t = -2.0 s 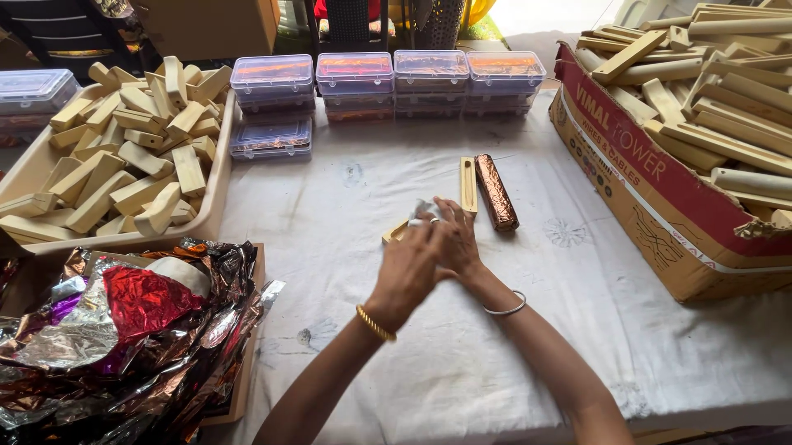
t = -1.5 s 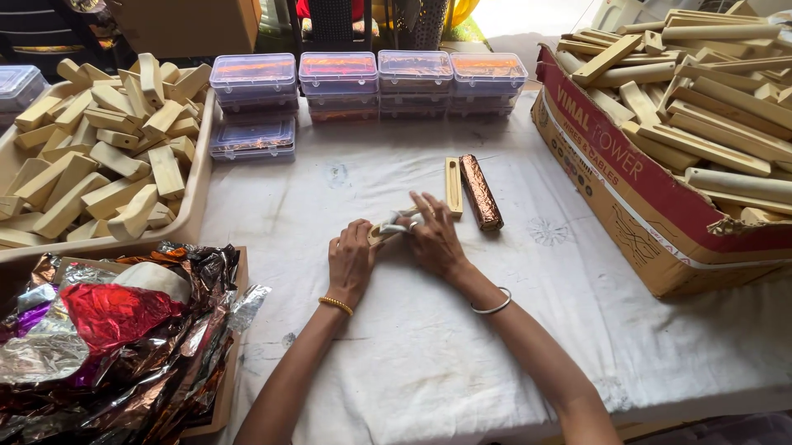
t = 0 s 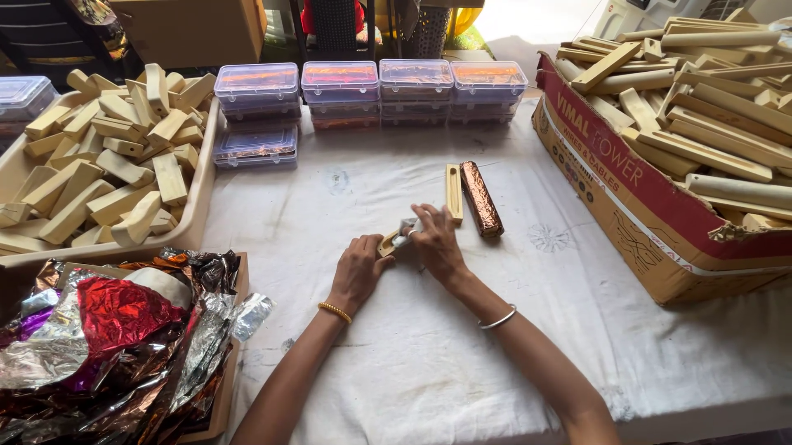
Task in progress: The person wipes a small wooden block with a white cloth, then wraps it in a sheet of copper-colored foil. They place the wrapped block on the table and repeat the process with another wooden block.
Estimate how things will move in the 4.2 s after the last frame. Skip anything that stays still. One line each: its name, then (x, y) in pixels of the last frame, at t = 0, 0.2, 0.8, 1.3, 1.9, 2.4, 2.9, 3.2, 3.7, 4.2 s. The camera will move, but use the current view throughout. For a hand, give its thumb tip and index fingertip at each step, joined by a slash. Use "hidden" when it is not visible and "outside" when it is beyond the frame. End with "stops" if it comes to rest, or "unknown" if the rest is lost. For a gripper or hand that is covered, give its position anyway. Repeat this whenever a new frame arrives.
small white cloth: (410, 227) (397, 234) (400, 234) (401, 233) (424, 219) (395, 231) (383, 235) (403, 224) (377, 240) (412, 233)
left hand: (391, 261)/(380, 239) (386, 257)/(378, 236) (386, 257)/(381, 235) (387, 258)/(381, 235) (385, 253)/(378, 232) (389, 253)/(381, 234) (386, 254)/(368, 218) (386, 251)/(368, 217) (390, 256)/(387, 249) (389, 253)/(389, 235)
right hand: (418, 231)/(410, 230) (413, 236)/(402, 235) (412, 236)/(403, 234) (417, 236)/(407, 230) (438, 226)/(428, 218) (404, 240)/(395, 231) (391, 248)/(387, 220) (408, 230)/(397, 217) (391, 249)/(383, 223) (426, 238)/(409, 223)

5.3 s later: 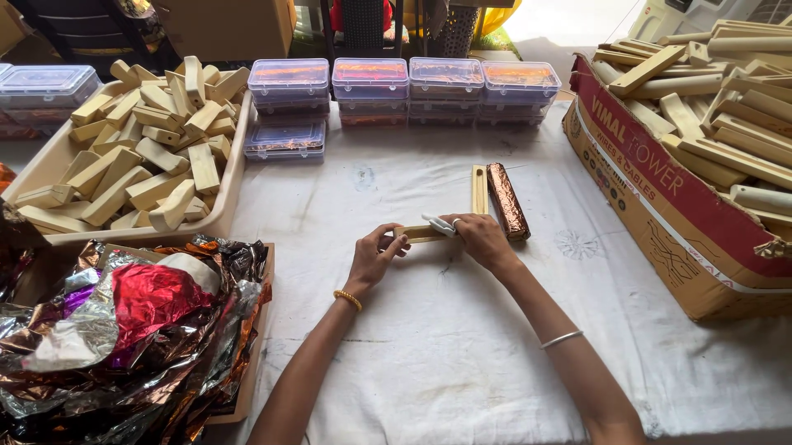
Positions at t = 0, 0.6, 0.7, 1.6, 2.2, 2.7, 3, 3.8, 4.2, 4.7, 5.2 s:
grooved wooden block: (432, 231) (431, 231) (429, 229) (418, 228) (416, 233) (427, 236) (423, 244) stops
small white cloth: (439, 225) (415, 229) (435, 222) (447, 224) (419, 225) (408, 235) (426, 227) (434, 227) (433, 231) (432, 235) (430, 240)
left hand: (404, 237)/(403, 226) (405, 242)/(400, 226) (405, 240)/(400, 223) (389, 234)/(383, 225) (400, 239)/(399, 231) (410, 247)/(414, 239) (416, 253)/(422, 242) (418, 259)/(430, 246) (423, 268)/(433, 247) (416, 259)/(432, 242) (414, 258)/(429, 243)
right hand: (457, 225)/(443, 220) (437, 232)/(419, 214) (454, 227)/(442, 221) (465, 226)/(448, 219) (429, 230)/(421, 221) (419, 236)/(414, 226) (431, 228)/(424, 221) (439, 229)/(432, 221) (403, 273)/(388, 246) (431, 240)/(428, 228) (430, 240)/(420, 226)

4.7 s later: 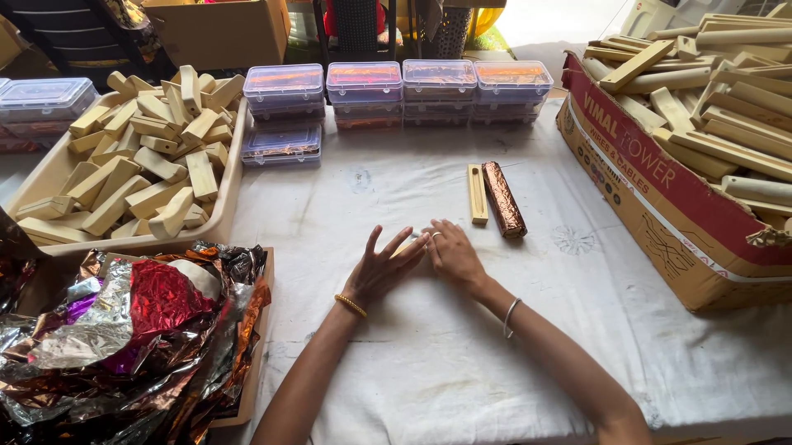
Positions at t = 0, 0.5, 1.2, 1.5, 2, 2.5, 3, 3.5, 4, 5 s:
small white cloth: (429, 236) (428, 240) (434, 231) (435, 230) (438, 228) (427, 233) (416, 238) (437, 222) (406, 237) (417, 240)
left hand: (415, 260)/(430, 242) (413, 259)/(427, 244) (414, 249)/(418, 236) (413, 255)/(422, 238) (414, 254)/(417, 241) (416, 260)/(413, 238) (407, 252)/(393, 252) (406, 256)/(391, 263) (404, 259)/(390, 261) (422, 271)/(392, 270)
right hand: (429, 241)/(426, 229) (428, 240)/(417, 228) (435, 233)/(428, 227) (416, 250)/(415, 235) (440, 230)/(438, 219) (414, 256)/(409, 238) (418, 244)/(409, 232) (444, 237)/(424, 215) (415, 250)/(396, 231) (428, 247)/(409, 230)

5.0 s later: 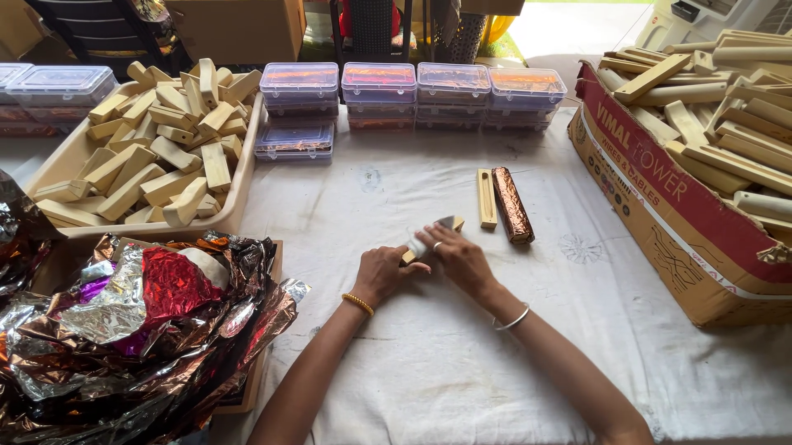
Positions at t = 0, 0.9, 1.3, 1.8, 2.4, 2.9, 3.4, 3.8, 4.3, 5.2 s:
grooved wooden block: (432, 241) (436, 240) (436, 239) (430, 239) (440, 238) (437, 239) (438, 241) (440, 236) (429, 210) (444, 218)
small white cloth: (426, 240) (424, 238) (453, 225) (451, 224) (459, 207) (456, 208) (454, 212) (462, 203) (425, 230) (452, 222)
left hand: (429, 271)/(399, 268) (421, 259)/(404, 263) (424, 257)/(403, 265) (414, 251)/(407, 248) (428, 252)/(420, 248) (430, 252)/(421, 251) (425, 256)/(416, 256) (429, 242)/(426, 255) (427, 241)/(424, 239) (440, 260)/(433, 258)
right hand: (436, 248)/(419, 230) (434, 249)/(413, 234) (465, 234)/(448, 215) (456, 229)/(451, 211) (474, 209)/(462, 207) (470, 210)/(460, 205) (470, 212)/(457, 221) (478, 209)/(461, 206) (437, 232)/(423, 233) (448, 222)/(446, 210)

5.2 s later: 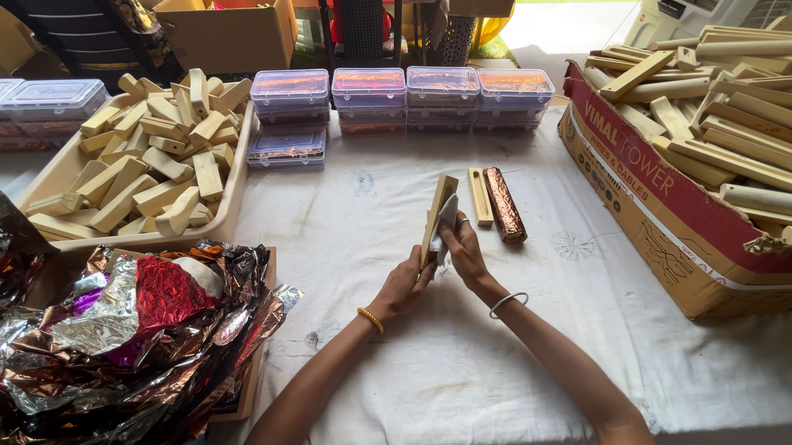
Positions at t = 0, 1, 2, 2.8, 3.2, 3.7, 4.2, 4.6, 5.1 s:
grooved wooden block: (437, 220) (455, 239) (452, 244) (435, 230) (441, 240) (449, 245) (450, 247) (437, 237) (429, 225)
small white cloth: (445, 224) (461, 239) (468, 234) (442, 238) (449, 239) (458, 238) (456, 238) (433, 242) (434, 251)
left hand: (434, 262)/(427, 261) (442, 274)/(432, 273) (432, 279)/(420, 277) (424, 277)/(415, 268) (425, 283)/(415, 278) (428, 281)/(417, 276) (429, 283)/(418, 278) (424, 282)/(416, 271) (423, 274)/(418, 255)
right hand: (442, 224)/(439, 212) (471, 222)/(460, 223) (469, 228)/(468, 213) (444, 237)/(440, 230) (462, 229)/(458, 212) (466, 227)/(461, 214) (468, 224)/(453, 215) (438, 245)/(428, 227) (435, 244)/(422, 230)

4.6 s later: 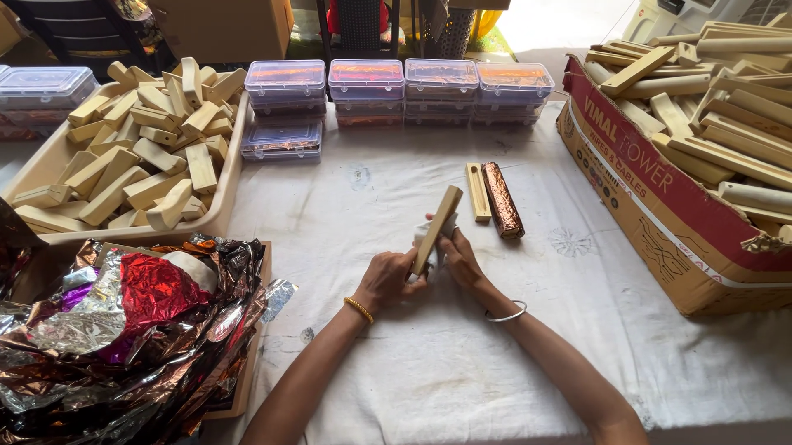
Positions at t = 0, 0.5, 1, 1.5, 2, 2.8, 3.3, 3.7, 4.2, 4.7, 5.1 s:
grooved wooden block: (436, 230) (427, 217) (441, 227) (395, 240) (387, 223) (415, 237) (413, 240) (416, 245) (414, 248) (412, 251) (414, 254)
small white cloth: (432, 235) (433, 243) (450, 229) (416, 249) (437, 229) (447, 224) (444, 230) (447, 228) (442, 230) (439, 234) (440, 243)
left hand: (422, 275)/(414, 264) (421, 267)/(416, 247) (433, 276)/(418, 271) (387, 224)/(384, 211) (362, 210)/(363, 203) (397, 239)/(397, 244) (398, 238)/(395, 243) (402, 239)/(397, 251) (399, 239)/(393, 255) (398, 239)/(392, 257) (404, 252)/(391, 251)
right hand: (437, 238)/(427, 219) (434, 236)/(420, 223) (455, 221)/(441, 208) (412, 251)/(407, 228) (441, 225)/(429, 231) (453, 221)/(450, 213) (451, 220)/(446, 216) (456, 219)/(453, 215) (453, 219)/(448, 218) (449, 223)/(444, 222) (448, 225)/(442, 244)

